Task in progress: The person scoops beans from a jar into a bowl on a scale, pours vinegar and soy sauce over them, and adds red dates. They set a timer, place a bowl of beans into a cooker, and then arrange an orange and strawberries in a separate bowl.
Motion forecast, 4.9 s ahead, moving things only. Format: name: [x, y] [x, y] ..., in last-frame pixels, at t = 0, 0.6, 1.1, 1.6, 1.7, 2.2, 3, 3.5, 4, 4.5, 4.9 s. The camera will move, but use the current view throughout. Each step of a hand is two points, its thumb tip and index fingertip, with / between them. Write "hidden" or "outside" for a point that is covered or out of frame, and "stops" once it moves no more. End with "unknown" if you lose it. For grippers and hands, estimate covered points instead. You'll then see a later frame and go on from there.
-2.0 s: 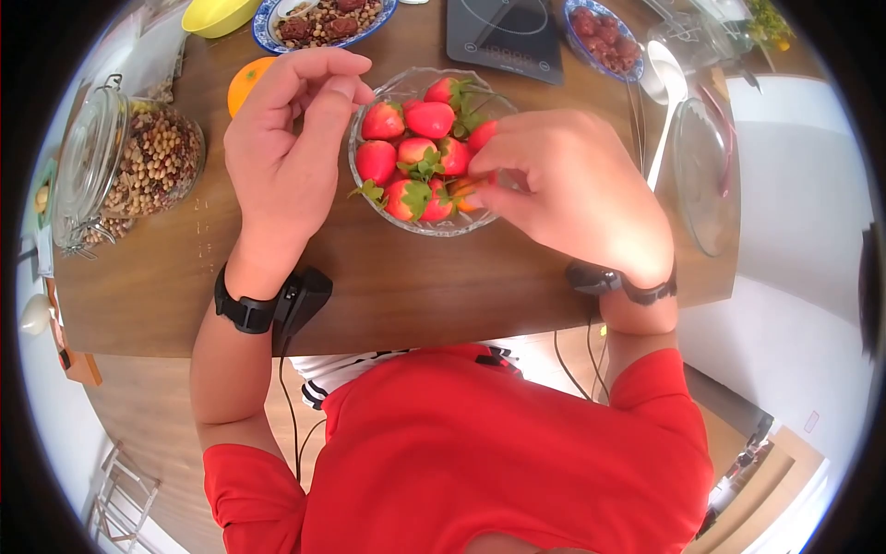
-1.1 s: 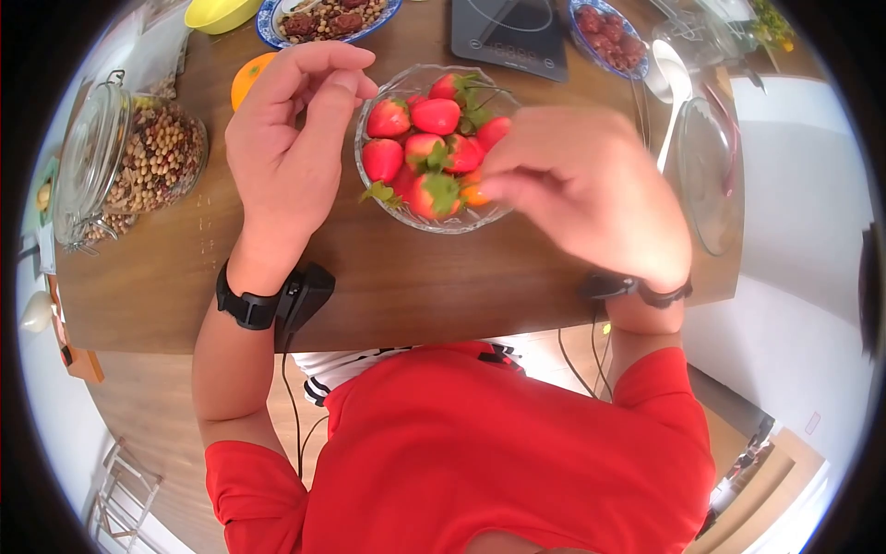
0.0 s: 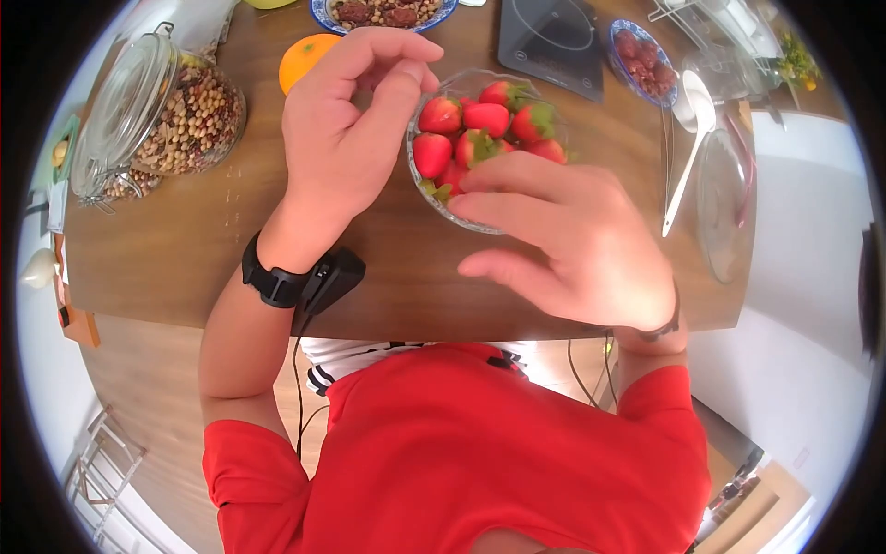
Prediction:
large orange: [305, 62] [305, 62] [305, 62] [350, 64] [351, 68] [454, 102] [531, 190] stops
left hand: [409, 64]/[431, 54] [408, 66]/[431, 52] [350, 21]/outside [381, 76]/[367, 17] [376, 89]/[368, 22] [504, 154]/[449, 19] [473, 45]/[473, 39] [425, 53]/[419, 96] [436, 65]/[433, 94] [437, 70]/[437, 94] [441, 74]/[441, 96]
right hand: [485, 256]/[483, 208] [513, 211]/[520, 193] [617, 109]/[608, 78] [608, 100]/[594, 104] [608, 102]/[596, 114] [625, 96]/[608, 130] [594, 55]/[549, 85] [590, 75]/[528, 88] [600, 92]/[538, 96] [594, 91]/[534, 97] [591, 92]/[535, 96]

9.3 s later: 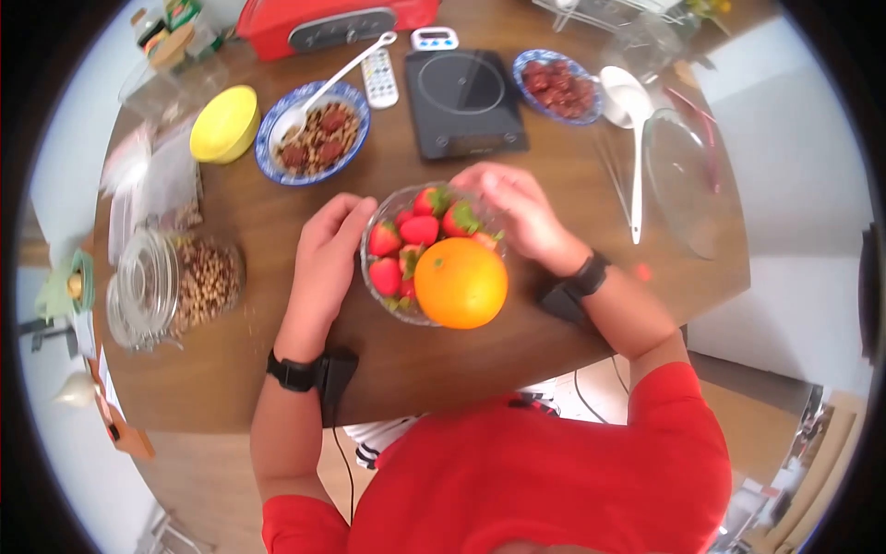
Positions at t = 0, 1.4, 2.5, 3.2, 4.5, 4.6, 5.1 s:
large orange: [460, 283] [458, 282] [456, 277] [456, 277] [480, 29] outside outside
glass bowl of strawberries: [433, 253] [433, 253] [433, 253] [430, 251] [494, 87] [501, 52] outside
left hand: [367, 203]/[375, 219] [363, 198]/[378, 217] [360, 195]/[376, 215] [349, 190]/[379, 206] [358, 196]/[380, 215] stops
right hand: [486, 174]/[452, 190] [478, 335]/[425, 254] [488, 214]/[483, 180] [391, 211]/[382, 194] [552, 105]/[542, 117] [553, 76]/[540, 86] outside/[531, 1]

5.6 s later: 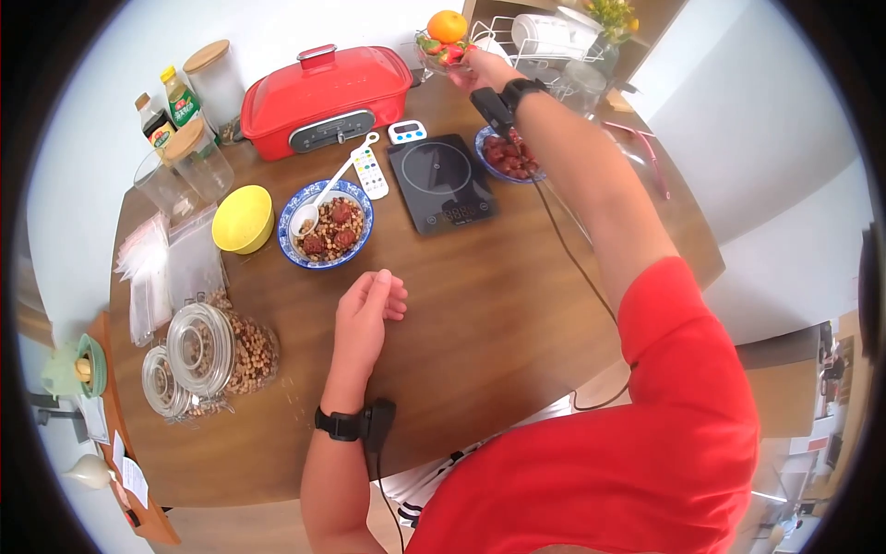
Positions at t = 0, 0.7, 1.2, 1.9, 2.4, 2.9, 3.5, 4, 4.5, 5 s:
large orange: [447, 26] [433, 23] [434, 40] [434, 40] [429, 37] [434, 35] [433, 39] stops
glass bowl of strawberries: [447, 51] [433, 46] [433, 64] stops
right hand: [460, 58]/[456, 56] [447, 49]/[444, 48] [450, 64]/[443, 67] [457, 64]/[450, 69] [425, 64]/[415, 59] [414, 61]/[411, 50] [421, 47]/[420, 42] [466, 29]/[455, 29] [440, 221]/[431, 233] [455, 246]/[443, 259]

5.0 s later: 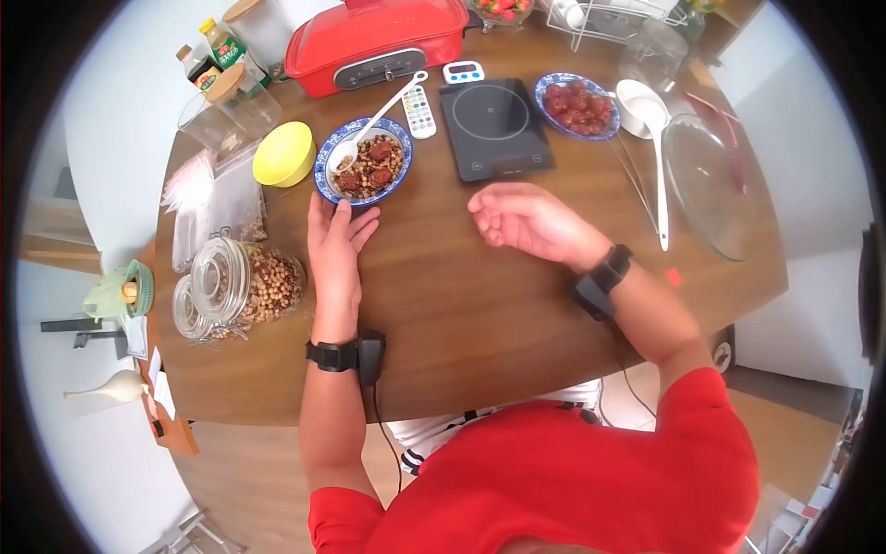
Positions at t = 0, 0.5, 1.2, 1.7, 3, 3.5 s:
right hand: [491, 198]/[477, 209] [491, 199]/[476, 208] [468, 211]/[459, 220] [465, 207]/[456, 216] [473, 207]/[458, 211] [474, 206]/[461, 213]

